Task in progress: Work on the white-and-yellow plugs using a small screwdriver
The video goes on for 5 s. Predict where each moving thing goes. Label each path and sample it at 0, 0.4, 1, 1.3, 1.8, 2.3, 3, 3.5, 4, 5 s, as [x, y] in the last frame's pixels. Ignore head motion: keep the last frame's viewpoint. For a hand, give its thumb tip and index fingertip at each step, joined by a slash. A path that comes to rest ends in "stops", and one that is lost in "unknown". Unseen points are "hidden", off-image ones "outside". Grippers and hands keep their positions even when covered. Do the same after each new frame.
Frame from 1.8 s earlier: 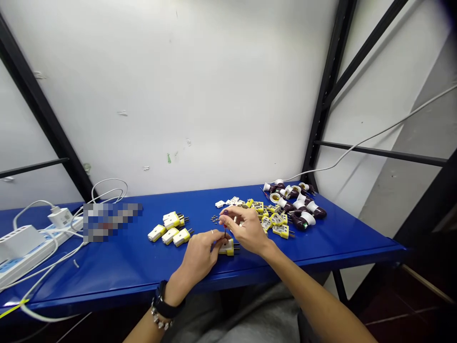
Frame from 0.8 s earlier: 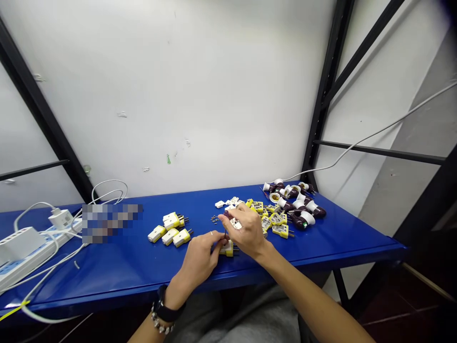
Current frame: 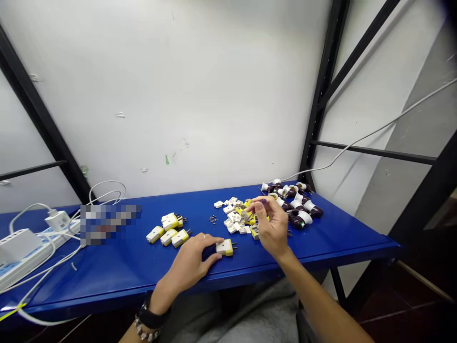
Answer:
small screwdriver: [253, 212] [271, 227] [266, 243] [264, 248] [245, 249] [245, 249] [245, 249] [244, 249] [244, 249] [247, 248]
white-and-yellow plug: [225, 248] [173, 228] stops
yellow plug body: hidden [258, 232] [256, 243] [250, 244] [229, 249] stops
white plug cover: hidden hidden [233, 228] [232, 240] [217, 244] [213, 246] [204, 253] [229, 246] stops
left hand: [220, 253]/[224, 240] [171, 228]/[171, 222] [223, 238]/[229, 228] [230, 242]/[231, 242] [213, 234]/[219, 235] [216, 245]/[219, 242] [200, 256]/[210, 246] [225, 251]/[229, 245] [222, 251]/[227, 246] [213, 224]/[215, 225]
right hand: [255, 202]/[250, 204] [258, 222]/[263, 228] [261, 248]/[256, 237] [257, 253]/[253, 241] [239, 255]/[231, 240] [238, 255]/[231, 239] [237, 255]/[231, 239] [237, 258]/[233, 232] [236, 257]/[230, 242] [240, 246]/[237, 243]

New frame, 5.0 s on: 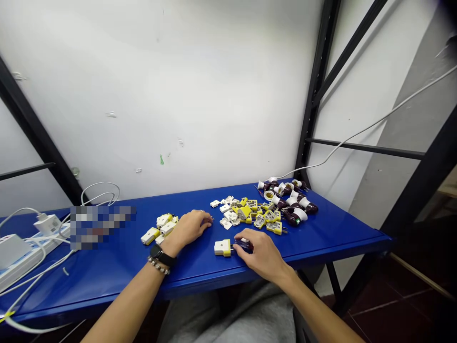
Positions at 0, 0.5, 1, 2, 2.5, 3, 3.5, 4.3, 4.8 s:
small screwdriver: [243, 246] [261, 225] [253, 227] [234, 226] [224, 223] [224, 225] [220, 226] stops
left hand: [209, 223]/[212, 225] [221, 226]/[220, 232] [227, 235]/[230, 235] [223, 245]/[229, 241] [223, 241]/[228, 240] [223, 238]/[227, 239] [219, 240]/[226, 243] [219, 238]/[221, 242] [216, 238]/[220, 245]
right hand: [236, 244]/[233, 241] [262, 222]/[261, 221] [269, 218]/[270, 219] [238, 213]/[243, 217] [221, 207]/[226, 211] [218, 211]/[224, 212] [215, 218]/[215, 215] [212, 220]/[207, 212] [211, 220]/[210, 221]

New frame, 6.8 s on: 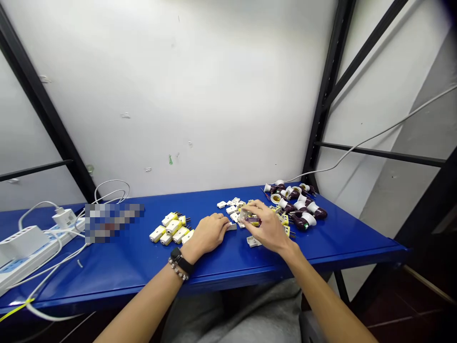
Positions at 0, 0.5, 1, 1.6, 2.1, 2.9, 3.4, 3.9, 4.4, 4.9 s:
small screwdriver: [253, 220] [246, 243] [253, 240] [253, 241] [253, 240] [257, 235] [265, 225] [280, 214] [270, 219] [264, 221]
yellow plug body: [247, 215] [230, 248] [236, 240] stops
white plug cover: [231, 227] [231, 230] [232, 227] [237, 238] stops
left hand: [229, 223]/[229, 225] [228, 229]/[230, 226] [230, 232]/[233, 226] [235, 242]/[239, 241] [230, 233]/[236, 226] [215, 219]/[219, 221] [213, 211]/[218, 215] [222, 216]/[224, 219] [242, 231]/[239, 219] [244, 234]/[239, 224]
right hand: [244, 219]/[240, 211] [237, 246]/[235, 246] [248, 242]/[246, 241] [250, 241]/[244, 241] [248, 239]/[243, 237] [250, 233]/[245, 230] [259, 223]/[253, 216] [281, 210]/[272, 207] [286, 208]/[275, 211] [278, 211]/[268, 215]

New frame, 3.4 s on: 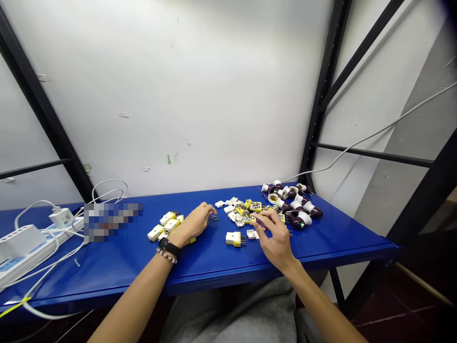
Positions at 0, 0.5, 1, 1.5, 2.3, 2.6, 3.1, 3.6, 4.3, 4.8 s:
small screwdriver: [261, 224] [276, 213] [267, 218] [261, 220] [240, 217] [238, 217] stops
left hand: [211, 210]/[216, 215] [220, 215]/[222, 218] [240, 230]/[237, 218] [241, 233]/[237, 223] [240, 235]/[237, 231] [238, 231]/[237, 230] [235, 229]/[237, 235] [234, 231]/[234, 236] [236, 231]/[234, 234] [231, 231]/[235, 237]
right hand: [256, 222]/[250, 215] [277, 209]/[269, 206] [282, 207]/[272, 210] [275, 210]/[265, 213] [238, 204]/[232, 207] [235, 205]/[230, 209] [233, 208]/[230, 205] [231, 211]/[230, 207] [228, 213]/[228, 214] [228, 214]/[228, 211]

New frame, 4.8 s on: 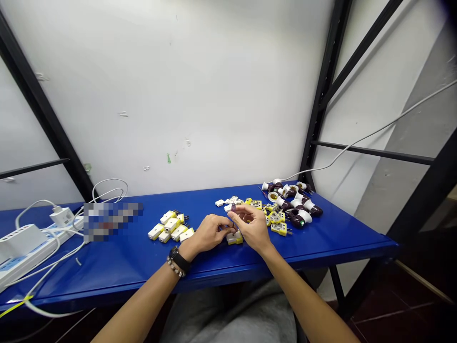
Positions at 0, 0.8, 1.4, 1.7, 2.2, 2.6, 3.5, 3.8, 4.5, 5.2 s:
small screwdriver: [234, 216] [234, 215] [267, 201] [273, 212] [274, 213] [254, 220] [248, 234] [245, 231] stops
yellow plug body: [235, 239] [234, 239] [215, 218] [182, 217] [198, 222] stops
white plug cover: [233, 236] [233, 235] [212, 216] [177, 217] hidden hidden hidden hidden hidden hidden
yellow plug body: hidden hidden hidden [264, 224] [265, 223] [246, 224] [239, 245] [236, 236] stops
white plug cover: hidden hidden hidden [240, 222] [239, 222] [236, 223] [224, 219] [228, 230] [228, 232] [231, 235]
left hand: [231, 229]/[235, 236] [233, 230]/[235, 236] [213, 221]/[214, 215] [184, 217]/[184, 212] [237, 227]/[241, 223] [235, 226]/[235, 228] [226, 217]/[220, 222] [234, 232]/[227, 232] [225, 237]/[230, 228] [229, 240]/[233, 235]
right hand: [228, 212]/[228, 210] [230, 211]/[231, 213] [260, 202]/[262, 200] [266, 219]/[269, 210] [269, 218]/[269, 209] [241, 226]/[240, 219] [243, 255]/[237, 229] [235, 250]/[241, 233] [238, 249]/[240, 230] [237, 245]/[244, 232]

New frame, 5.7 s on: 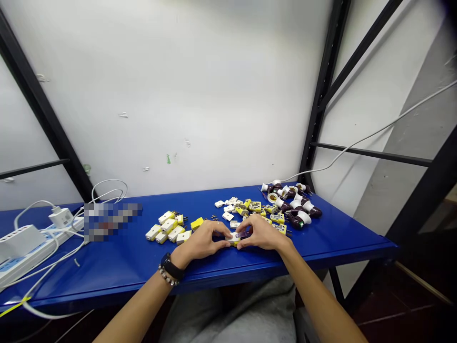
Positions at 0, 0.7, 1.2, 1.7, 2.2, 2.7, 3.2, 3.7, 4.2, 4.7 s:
small screwdriver: [245, 231] [245, 232] [247, 229] [250, 218] [256, 207] [252, 202] [250, 202] [249, 203] [249, 203] [248, 212]
left hand: [233, 243]/[233, 241] [233, 242]/[234, 239] [213, 222]/[215, 216] [205, 223]/[210, 219] [210, 223]/[214, 223] [228, 208]/[227, 209] [224, 206]/[224, 204] [224, 206]/[224, 204] [226, 207]/[225, 205] [238, 233]/[241, 227]
right hand: [236, 249]/[236, 237] [236, 247]/[235, 237] [236, 244]/[238, 236] [239, 221]/[239, 220] [247, 205]/[246, 205] [256, 195]/[256, 198] [252, 197]/[255, 199] [252, 197]/[254, 199] [252, 197]/[253, 199] [244, 202]/[244, 203]

